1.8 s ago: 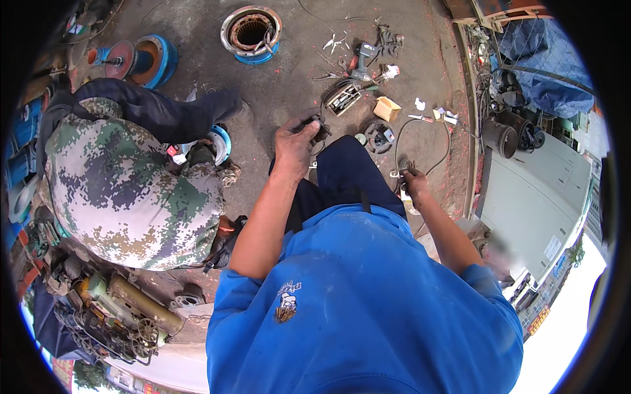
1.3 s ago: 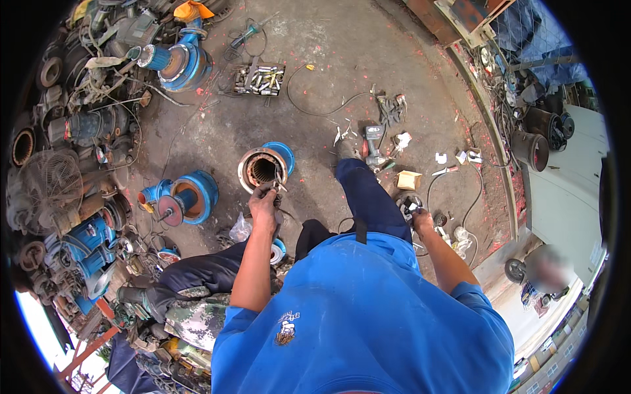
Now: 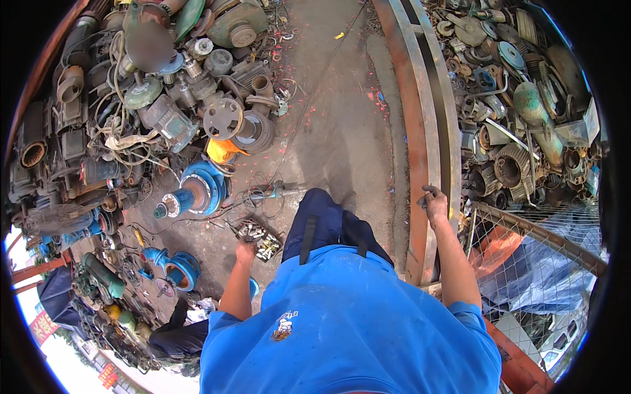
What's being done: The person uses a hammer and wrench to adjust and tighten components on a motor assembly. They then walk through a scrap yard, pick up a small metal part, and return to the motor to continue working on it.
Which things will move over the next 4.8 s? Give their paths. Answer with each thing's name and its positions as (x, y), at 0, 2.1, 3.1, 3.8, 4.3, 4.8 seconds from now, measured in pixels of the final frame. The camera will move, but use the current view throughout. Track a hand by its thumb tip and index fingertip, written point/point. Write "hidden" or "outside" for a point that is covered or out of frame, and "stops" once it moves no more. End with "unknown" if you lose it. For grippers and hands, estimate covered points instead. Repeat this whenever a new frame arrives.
left hand: (256, 241)/(256, 239) (372, 2)/(371, 6) (334, 0)/(333, 5) stops

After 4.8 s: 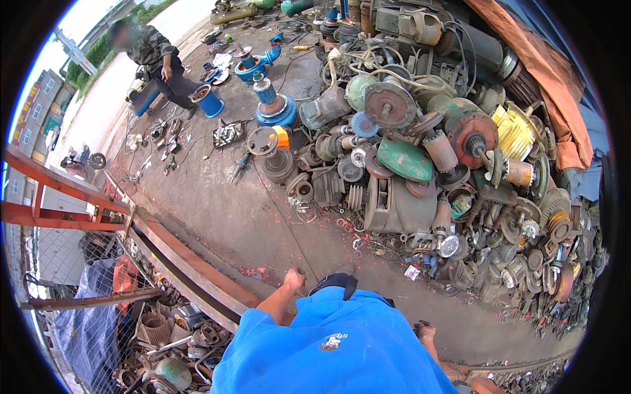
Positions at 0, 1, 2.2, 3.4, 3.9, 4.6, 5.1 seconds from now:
dark steel bolt: hidden hidden (542, 345) (563, 350) (565, 344) (568, 338) (562, 349)
left hand: (304, 278)/(304, 275) (449, 251)/(451, 246) (542, 340)/(542, 339) (563, 349)/(563, 348) (558, 327)/(558, 326) (568, 337)/(568, 336) (563, 349)/(562, 349)
right hand: (419, 324)/(419, 322) (421, 345)/(420, 344) (543, 343)/(541, 343) (513, 391)/(511, 391) (545, 380)/(545, 380) unknown

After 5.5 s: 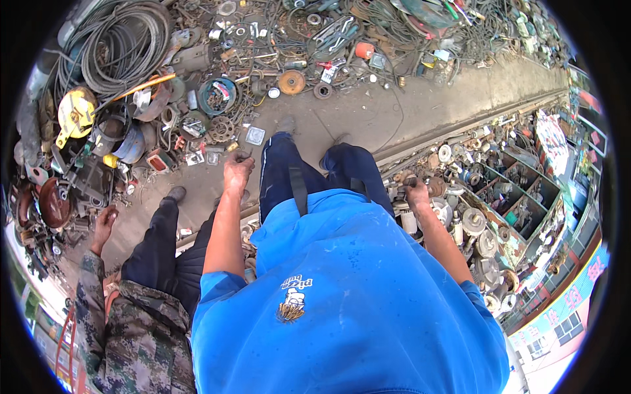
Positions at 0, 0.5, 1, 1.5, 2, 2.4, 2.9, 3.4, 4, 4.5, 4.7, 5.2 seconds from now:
dark steel bolt: (248, 155) hidden hidden hidden hidden hidden (535, 163) (532, 162) (528, 160) (522, 148) (520, 151) (504, 168)
left hand: (250, 161)/(248, 159) (302, 164)/(298, 164) (360, 115)/(355, 114) (407, 46)/(405, 43) (473, 72)/(472, 72) (530, 128)/(529, 127) (536, 161)/(535, 161) (548, 184)/(545, 185) (552, 177)/(550, 178) (529, 150)/(526, 151) (525, 156)/(521, 160) (509, 168)/(507, 169)
right hand: (404, 188)/(407, 183) (441, 168)/(438, 166) (461, 172)/(455, 173) (473, 172)/(468, 173) (475, 167)/(469, 169) (517, 165)/(513, 165) (538, 164)/(535, 162) (532, 171)/(532, 169) (529, 159)/(529, 157) (523, 148)/(524, 145) (521, 150)/(520, 148) (506, 166)/(506, 164)

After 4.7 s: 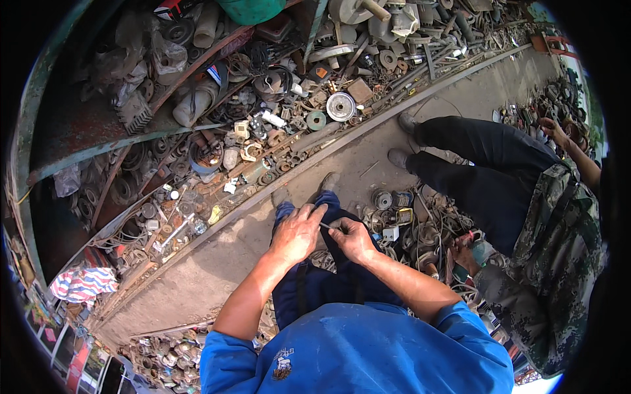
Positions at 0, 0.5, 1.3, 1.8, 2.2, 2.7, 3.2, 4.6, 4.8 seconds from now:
dark steel bolt: (326, 226) (369, 151) (316, 136) (296, 132) (293, 127) (291, 133) (289, 134) (276, 136) (276, 136)
left hand: (319, 231)/(321, 212) (325, 160)/(319, 153) (296, 138)/(293, 130) (255, 174)/(252, 167) (237, 177)/(235, 177) (206, 159)/(205, 159) (208, 157)/(208, 157) (269, 134)/(271, 134) (270, 134)/(271, 133)
right hand: (331, 230)/(333, 230) (353, 159)/(353, 164) (297, 116)/(298, 118) (297, 127)/(298, 128) (297, 125)/(298, 126) (296, 130)/(297, 131) (294, 131)/(293, 130) (279, 146)/(282, 140) (279, 146)/(282, 140)

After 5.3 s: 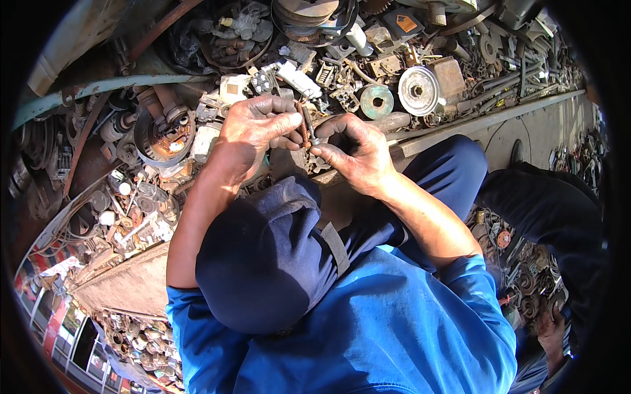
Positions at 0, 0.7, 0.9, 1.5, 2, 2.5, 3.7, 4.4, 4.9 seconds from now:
dark steel bolt: (309, 124) (305, 120) (308, 121) (328, 124) (326, 116) (316, 129) (320, 130) (309, 137) (309, 137)
left hand: (296, 117)/(299, 112) (288, 115)/(287, 103) (293, 123)/(293, 106) (305, 115)/(305, 113) (246, 167)/(242, 158) (262, 153)/(253, 136) (193, 137)/(190, 136) (183, 136)/(183, 133) (174, 163)/(173, 158)
right hand: (313, 153)/(323, 139) (327, 133)/(322, 126) (323, 131)/(325, 129) (343, 129)/(348, 135) (341, 122)/(347, 121) (328, 131)/(335, 131) (331, 133)/(337, 130) (320, 140)/(326, 139) (322, 142)/(327, 140)

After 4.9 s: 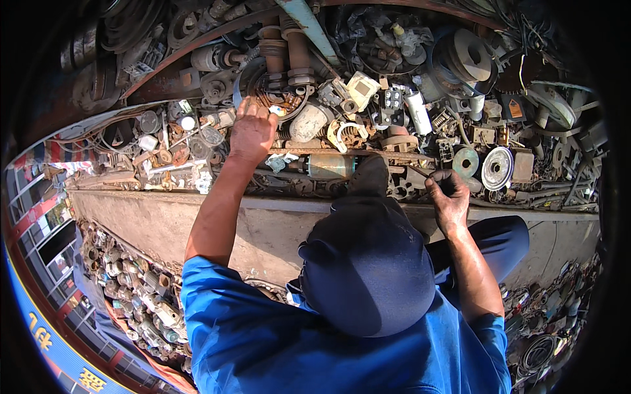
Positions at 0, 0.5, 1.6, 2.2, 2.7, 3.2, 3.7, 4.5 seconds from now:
dark steel bolt: (418, 171) (421, 176) hidden (401, 158) (361, 137) (347, 130) stops
rusty bolt: hidden hidden hidden hidden (338, 149) (343, 129) stops
round blue motor end cover with rusty interior: (270, 91) (256, 121) (260, 108) stops
left hand: (267, 125)/(267, 120) (242, 156)/(245, 152) (284, 143)/(274, 140) (283, 105)/(279, 97) (325, 146)/(320, 140) (342, 150)/(339, 143) stops
right hand: (427, 181)/(431, 182) (430, 182)/(434, 182) (421, 172)/(425, 171) (407, 172)/(413, 168) (363, 160)/(369, 152) (350, 151)/(353, 145) stops

